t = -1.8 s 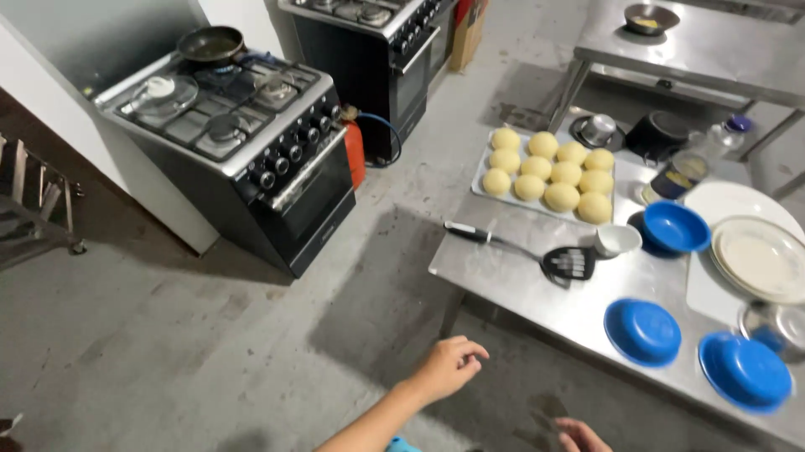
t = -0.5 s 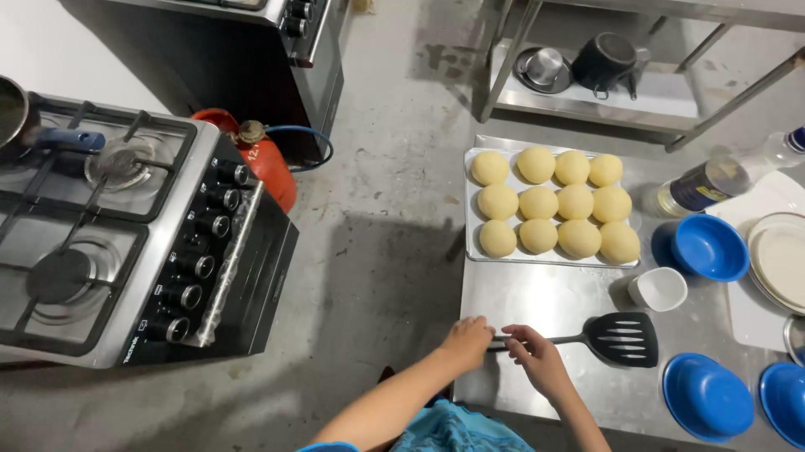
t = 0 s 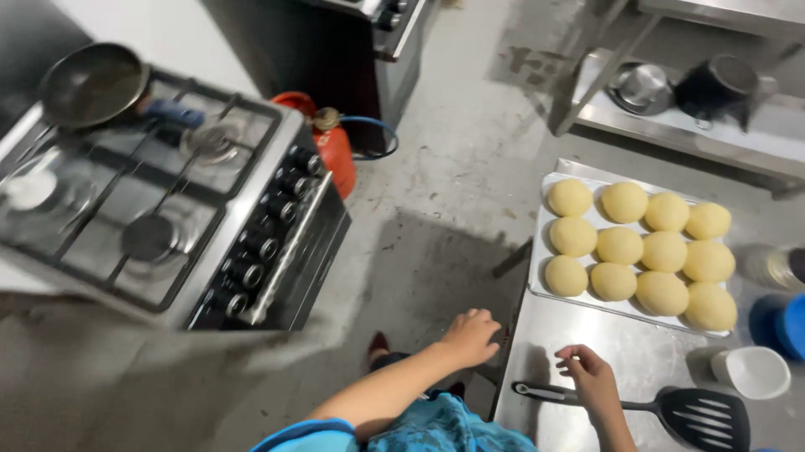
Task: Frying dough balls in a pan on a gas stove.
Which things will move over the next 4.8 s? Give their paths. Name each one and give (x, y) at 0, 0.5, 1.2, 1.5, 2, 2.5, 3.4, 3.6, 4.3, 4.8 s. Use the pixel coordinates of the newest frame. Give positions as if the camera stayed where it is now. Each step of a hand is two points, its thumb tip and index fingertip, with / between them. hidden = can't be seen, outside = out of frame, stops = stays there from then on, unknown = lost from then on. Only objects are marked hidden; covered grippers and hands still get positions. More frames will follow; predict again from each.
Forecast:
round dough ball: (569, 197) (569, 197) (569, 197) (569, 197) (569, 197) (569, 197) (569, 197) (569, 197) (477, 433) (474, 433)
left hand: (497, 352)/(497, 336) (487, 322)/(490, 307) (633, 406)/(655, 408) (536, 428)/(533, 430) outside/(469, 449) outside (500, 442)/outside (499, 449)/outside outside (487, 447)/outside
right hand: (568, 356)/(560, 357) (607, 397)/(600, 393) outside outside outside outside outside outside outside outside

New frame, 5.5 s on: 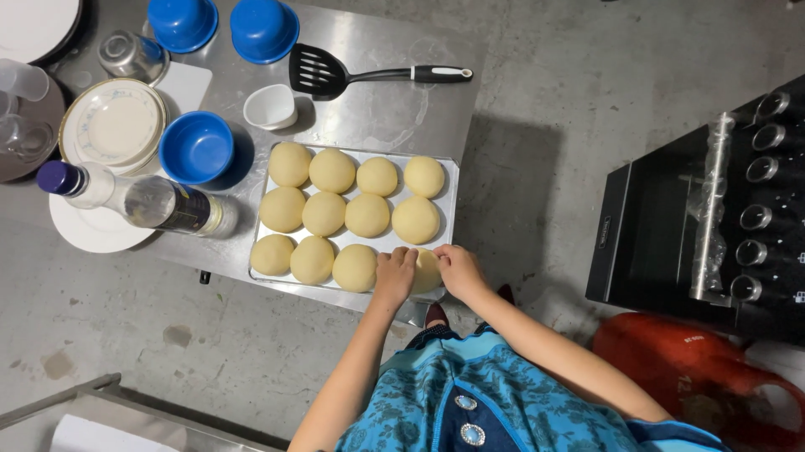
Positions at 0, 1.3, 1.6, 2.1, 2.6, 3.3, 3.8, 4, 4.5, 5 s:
round dough ball: (424, 270) (602, 372) (686, 381) outside outside outside outside stops
left hand: (412, 265)/(414, 251) (529, 303)/(538, 310) (619, 314)/(622, 319) outside outside outside outside outside (545, 330)/(534, 326) (426, 265)/(426, 257)
right hand: (442, 256)/(435, 252) (570, 309)/(546, 301) (650, 336)/(634, 312) outside outside outside outside outside (638, 265)/(630, 249) (461, 222)/(453, 217)

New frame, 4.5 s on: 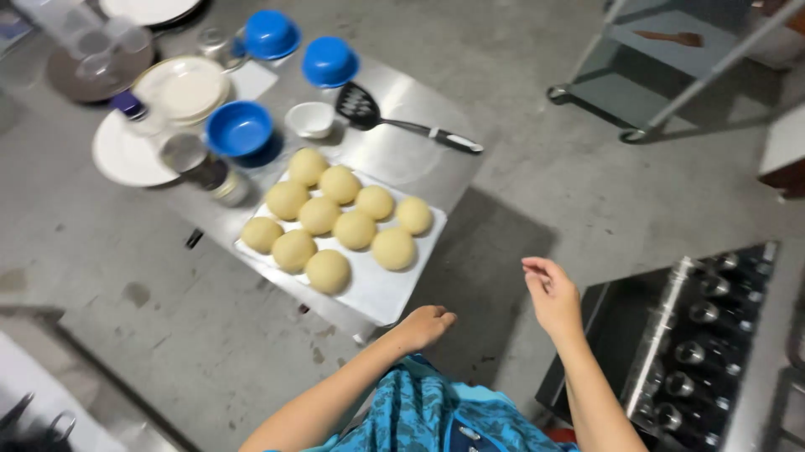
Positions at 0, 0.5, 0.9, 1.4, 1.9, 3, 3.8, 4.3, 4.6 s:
round dough ball: (394, 249) (394, 249) (378, 219) (369, 214) (357, 212) (511, 222) outside outside outside
left hand: (452, 316)/(447, 319) (377, 252)/(380, 250) (373, 229)/(363, 231) (359, 215)/(361, 218) (343, 212)/(351, 214) (475, 213)/(493, 208) outside outside outside
right hand: (529, 273)/(527, 261) (414, 223)/(410, 220) (405, 218)/(402, 218) (391, 210)/(386, 214) (377, 205)/(370, 211) (546, 237)/(537, 230) outside outside outside

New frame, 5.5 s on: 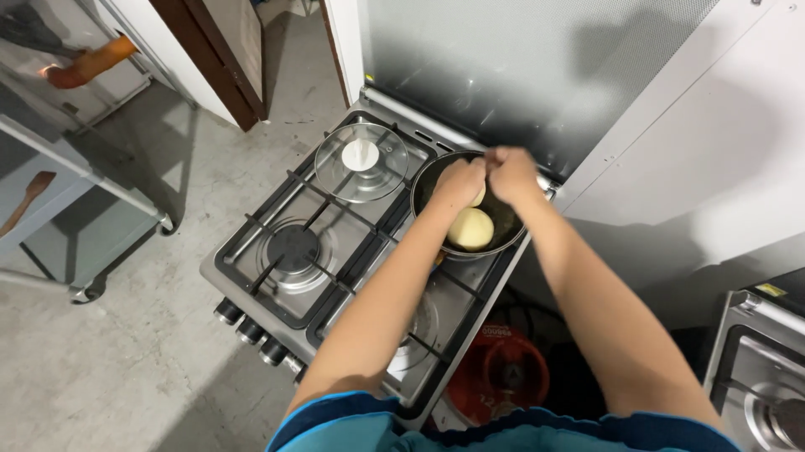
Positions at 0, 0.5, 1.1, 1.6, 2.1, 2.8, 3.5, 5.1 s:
round dough ball: (477, 193) (423, 172) stops
black frying pan with blue handle: (469, 206) (469, 206) (469, 206) (430, 174) (387, 205) (390, 209) (380, 216) (361, 214)
left hand: (480, 170)/(479, 173) (309, 336)/(302, 321) (280, 444)/(277, 428) outside outside outside outside outside
right hand: (491, 163)/(487, 156) (664, 373)/(663, 358) (406, 231)/(401, 238) (399, 202)/(392, 212) (377, 221)/(370, 233) (363, 250)/(368, 255) (362, 252)/(366, 259) (368, 240)/(371, 246)

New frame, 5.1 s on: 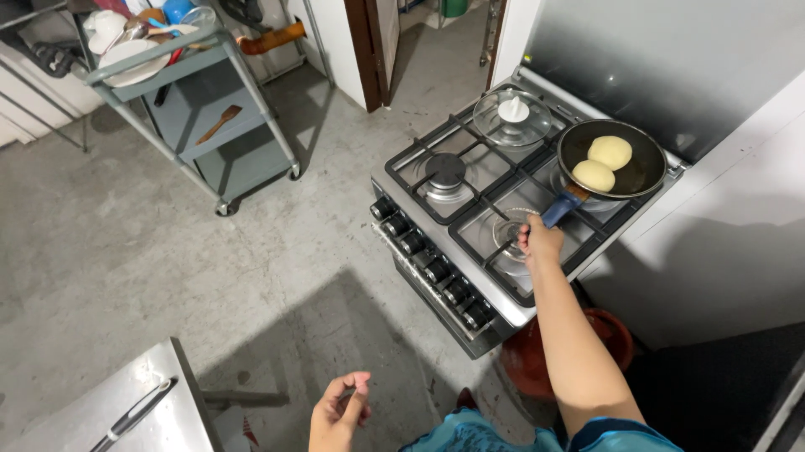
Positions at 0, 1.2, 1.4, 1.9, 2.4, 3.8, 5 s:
black frying pan with blue handle: (611, 159) hidden hidden (629, 189) stops
black slotted spatula: (101, 446) (101, 446) (101, 446) (118, 403) hidden (315, 310) (406, 76)
left hand: (363, 386)/(366, 378) (314, 373)/(315, 369) (265, 349)/(266, 349) (163, 381)/(154, 383) unknown
right hand: (529, 215)/(530, 221) (584, 234)/(578, 238) (543, 277)/(538, 278) (452, 384)/(446, 384) (454, 382)/(447, 383) (451, 362)/(449, 368) (479, 325)/(474, 332)

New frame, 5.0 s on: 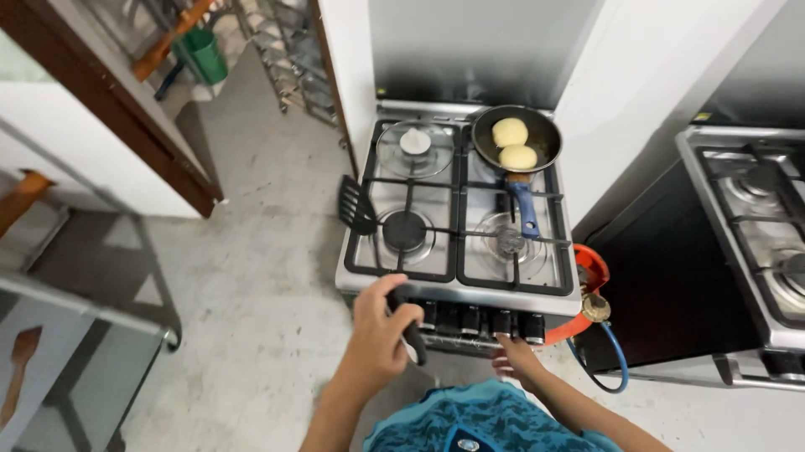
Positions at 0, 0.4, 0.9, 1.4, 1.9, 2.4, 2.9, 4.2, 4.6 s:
black frying pan with blue handle: (516, 139) (516, 139) (516, 139) (525, 133) (493, 144) (502, 155) (512, 156) (510, 164) (514, 164)
black slotted spatula: (379, 267) (423, 249) (580, 225) (707, 200) (694, 205) (662, 222) (649, 232) (631, 238) (627, 238)
left hand: (396, 337)/(416, 318) (434, 339)/(457, 326) (559, 325)/(580, 318) (550, 213)/(531, 200) (509, 224)/(500, 230) (488, 231)/(481, 237) (491, 231)/(483, 236) (478, 245)/(466, 246) (475, 253)/(464, 252)
right hand: (498, 335)/(496, 343) (470, 322)/(453, 320) (560, 290)/(532, 298) (670, 264)/(646, 269) (672, 263)/(648, 270) (647, 281)/(625, 285) (636, 294)/(612, 297) (623, 301)/(601, 304) (620, 302)/(599, 307)

